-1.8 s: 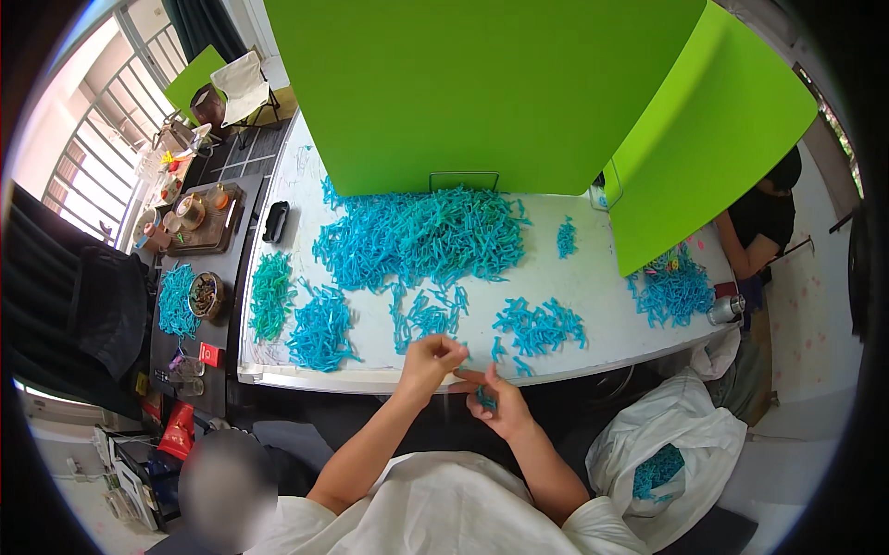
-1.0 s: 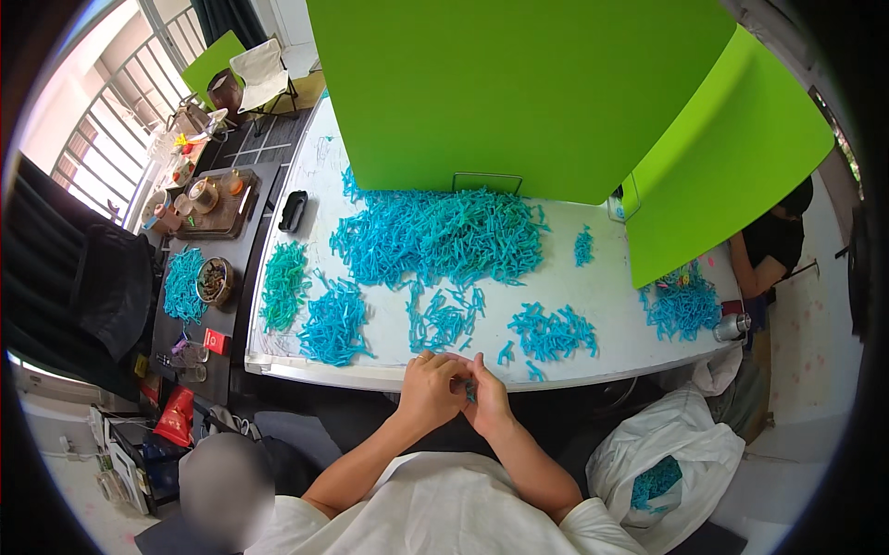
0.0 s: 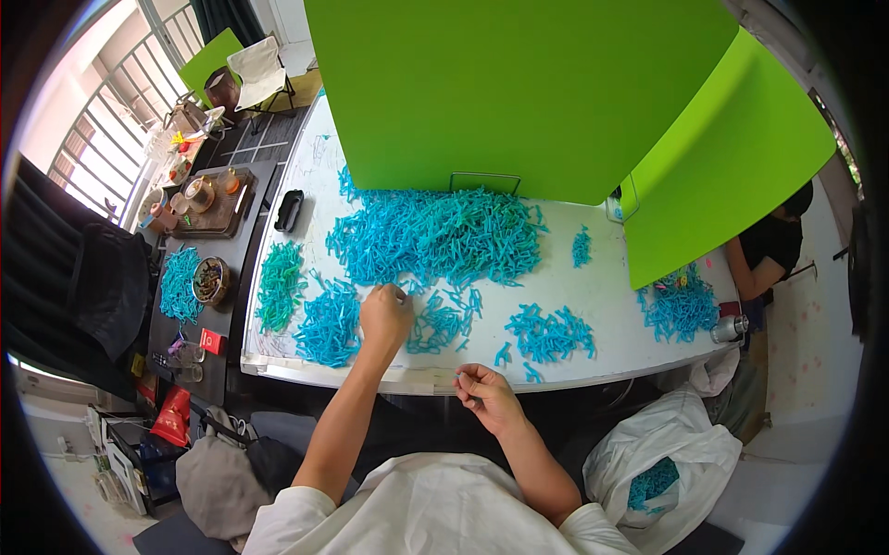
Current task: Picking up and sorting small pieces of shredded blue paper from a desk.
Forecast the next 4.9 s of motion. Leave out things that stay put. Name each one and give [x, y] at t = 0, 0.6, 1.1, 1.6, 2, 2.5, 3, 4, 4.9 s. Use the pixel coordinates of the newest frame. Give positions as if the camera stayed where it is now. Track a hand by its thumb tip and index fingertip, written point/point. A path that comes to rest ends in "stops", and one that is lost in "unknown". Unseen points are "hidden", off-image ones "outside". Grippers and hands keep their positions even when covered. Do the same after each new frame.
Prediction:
small bunch of blue paper shreds: hidden hidden hidden hidden hidden [508, 403] [497, 389] [467, 394] hidden
left hand: [407, 298]/[399, 298] [432, 378]/[433, 377] [433, 374]/[439, 374] [442, 380]/[441, 381] [449, 377]/[445, 379] [476, 346]/[473, 350] [477, 385]/[481, 377] [444, 376]/[441, 372] [423, 282]/[415, 268]
right hand: [464, 375]/[458, 373] [448, 384]/[446, 383] [447, 385]/[449, 384] [445, 390]/[452, 389] [452, 390]/[445, 388] [515, 368]/[489, 382] [520, 356]/[486, 361] [464, 362]/[444, 365] [462, 365]/[458, 366]

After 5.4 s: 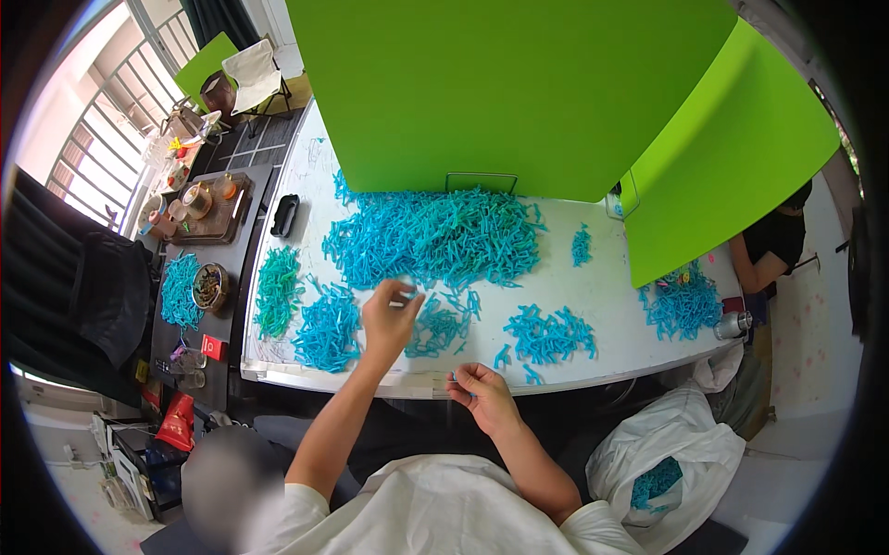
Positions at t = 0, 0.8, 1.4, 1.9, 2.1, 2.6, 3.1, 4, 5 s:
small bunch of blue paper shreds: hidden hidden hidden hidden hidden hidden hidden [492, 407] [453, 398]
blue paper shred: [408, 294] [434, 376] [438, 379] [444, 381] [443, 383] [448, 383] [448, 381] [478, 380] hidden
left hand: [421, 301]/[412, 289] [429, 372]/[435, 371] [434, 374]/[437, 375] [440, 380]/[439, 381] [441, 378]/[441, 381] [444, 383]/[444, 385] [445, 380]/[445, 382] [477, 376]/[474, 377] [437, 387]/[442, 378]
right hand: [462, 370]/[457, 370] [447, 383]/[447, 381] [449, 382]/[447, 380] [448, 387]/[451, 386] [448, 386]/[451, 386] [452, 390]/[456, 389] [451, 386]/[456, 385] [492, 380]/[475, 391] [463, 360]/[432, 363]

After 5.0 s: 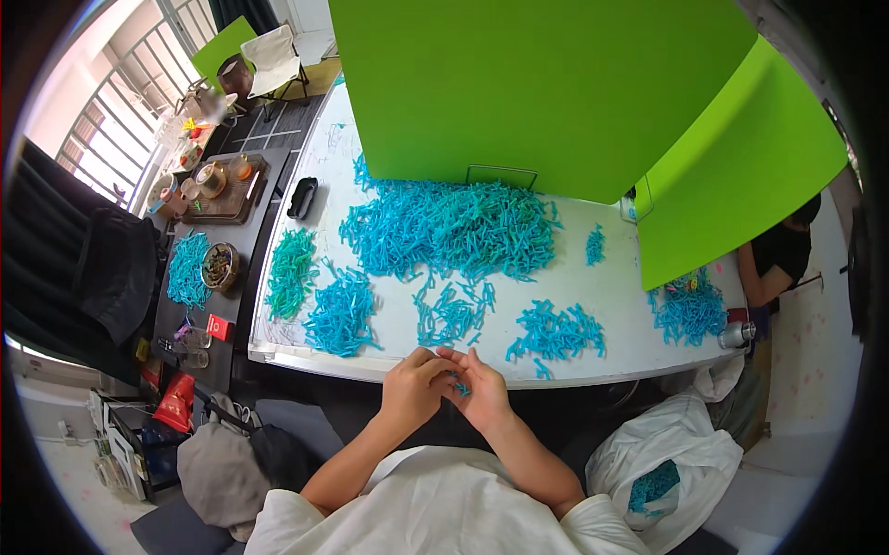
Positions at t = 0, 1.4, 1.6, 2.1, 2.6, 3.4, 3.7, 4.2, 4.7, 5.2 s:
small bunch of blue paper shreds: [463, 388] hidden hidden hidden hidden [488, 390] [469, 393] hidden hidden hidden
blue paper shred: hidden [426, 366] [428, 366] [436, 368] [463, 372] hidden hidden hidden hidden hidden
left hand: [448, 376]/[454, 367] [420, 360]/[425, 356] [422, 361]/[426, 359] [433, 367]/[432, 367] [462, 376]/[457, 376] [480, 377]/[486, 371] [447, 370]/[447, 367] [366, 325]/[358, 322] [375, 318]/[373, 311] [432, 377]/[432, 371]
right hand: [474, 350]/[443, 352] [441, 367]/[441, 368] [440, 368]/[440, 371] [440, 375]/[447, 374] [464, 382]/[458, 381] [511, 352]/[473, 355] [467, 361]/[447, 358] [451, 373]/[444, 370] [454, 371]/[448, 371] [443, 376]/[441, 374]

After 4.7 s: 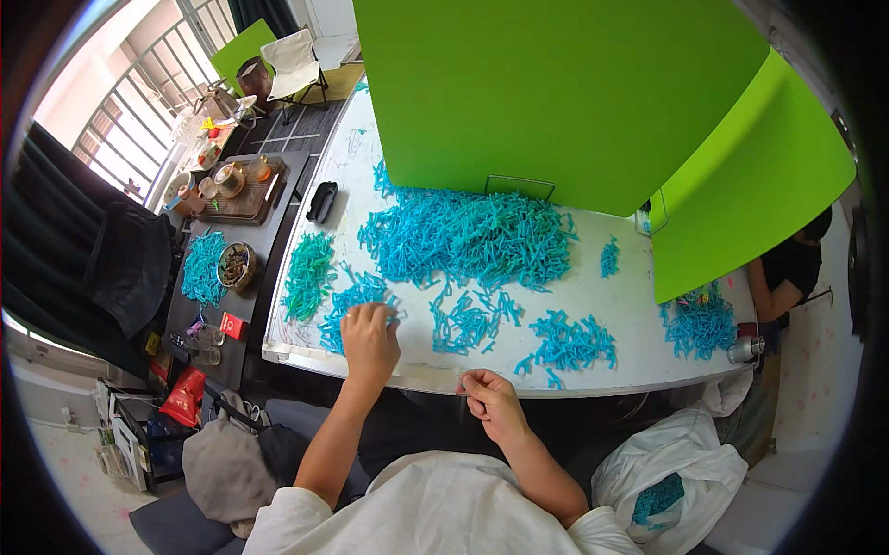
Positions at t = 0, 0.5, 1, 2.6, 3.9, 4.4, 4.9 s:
blue paper shred: hidden [442, 376] [445, 377] [520, 364] hidden hidden hidden
left hand: [391, 324]/[389, 316] [445, 383]/[445, 378] [441, 376]/[447, 371] [502, 357]/[498, 351] [394, 311]/[389, 304] [448, 375]/[449, 367] [449, 376]/[449, 372]
right hand: [468, 378]/[462, 378] [456, 383]/[455, 381] [462, 381]/[461, 379] [559, 367]/[532, 368] [482, 368]/[483, 369] [462, 370]/[465, 365] [467, 375]/[468, 371]

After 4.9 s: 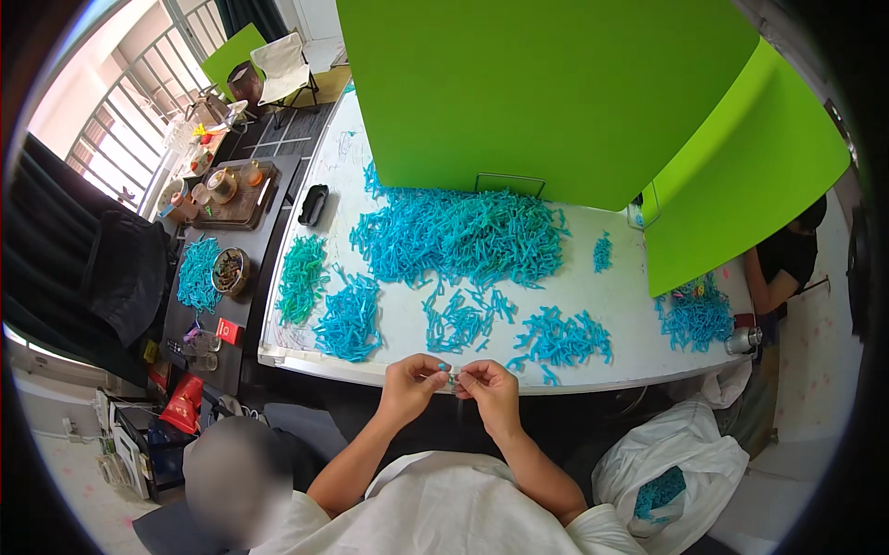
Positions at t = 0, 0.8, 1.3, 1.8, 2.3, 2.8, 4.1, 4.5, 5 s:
blue paper shred: [446, 370] [453, 381] [477, 373] [516, 375] [507, 373] [505, 366] [481, 360] [473, 369] [625, 344]
left hand: [445, 374]/[445, 371] [452, 381]/[451, 382] [467, 370]/[472, 363] [482, 299]/[494, 295] [473, 311]/[475, 307] [472, 313]/[473, 308] [459, 361]/[454, 359] [462, 371]/[460, 370] [455, 373]/[461, 360]
right hand: [463, 374]/[463, 370] [458, 385]/[463, 387] [479, 380]/[468, 377] [523, 375]/[515, 370] [514, 372]/[506, 367] [513, 366]/[504, 362] [482, 363]/[481, 354] [479, 375]/[475, 369] [627, 350]/[630, 348]

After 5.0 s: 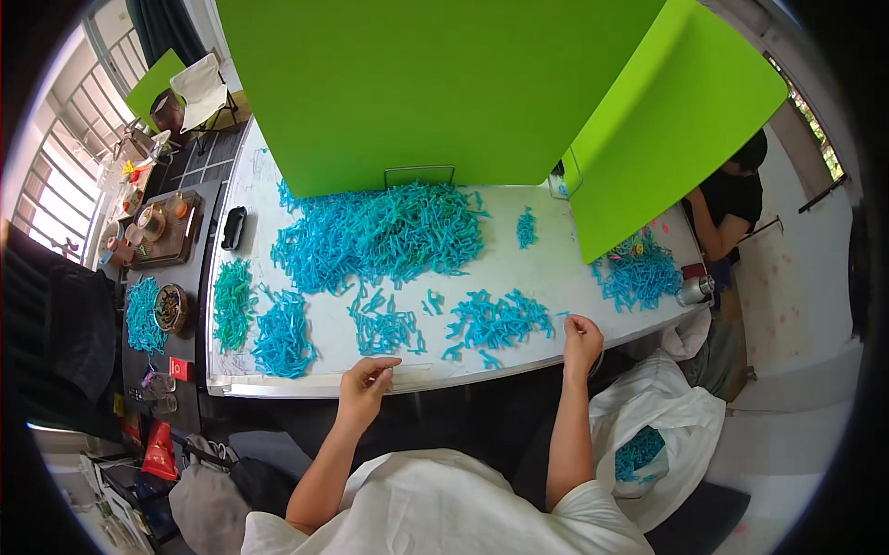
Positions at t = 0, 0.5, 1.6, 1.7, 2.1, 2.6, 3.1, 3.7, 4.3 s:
few blue paper shreds: hidden hidden [379, 286] [377, 288] [387, 311] [391, 374] [406, 371] [402, 368] [427, 367]
left hand: [391, 374]/[394, 360] [391, 383]/[387, 380] [371, 365]/[371, 364] [368, 365]/[368, 363] [359, 352]/[360, 350] [383, 358]/[380, 354] [378, 363]/[375, 358] [388, 367]/[384, 361] [421, 370]/[418, 361]
right hand: [568, 320]/[571, 318] [430, 295]/[439, 289] [373, 288]/[387, 284] [373, 288]/[384, 285] [387, 311]/[394, 306] [404, 367]/[389, 370] [412, 371]/[408, 362] [410, 368]/[407, 360] [434, 372]/[432, 366]

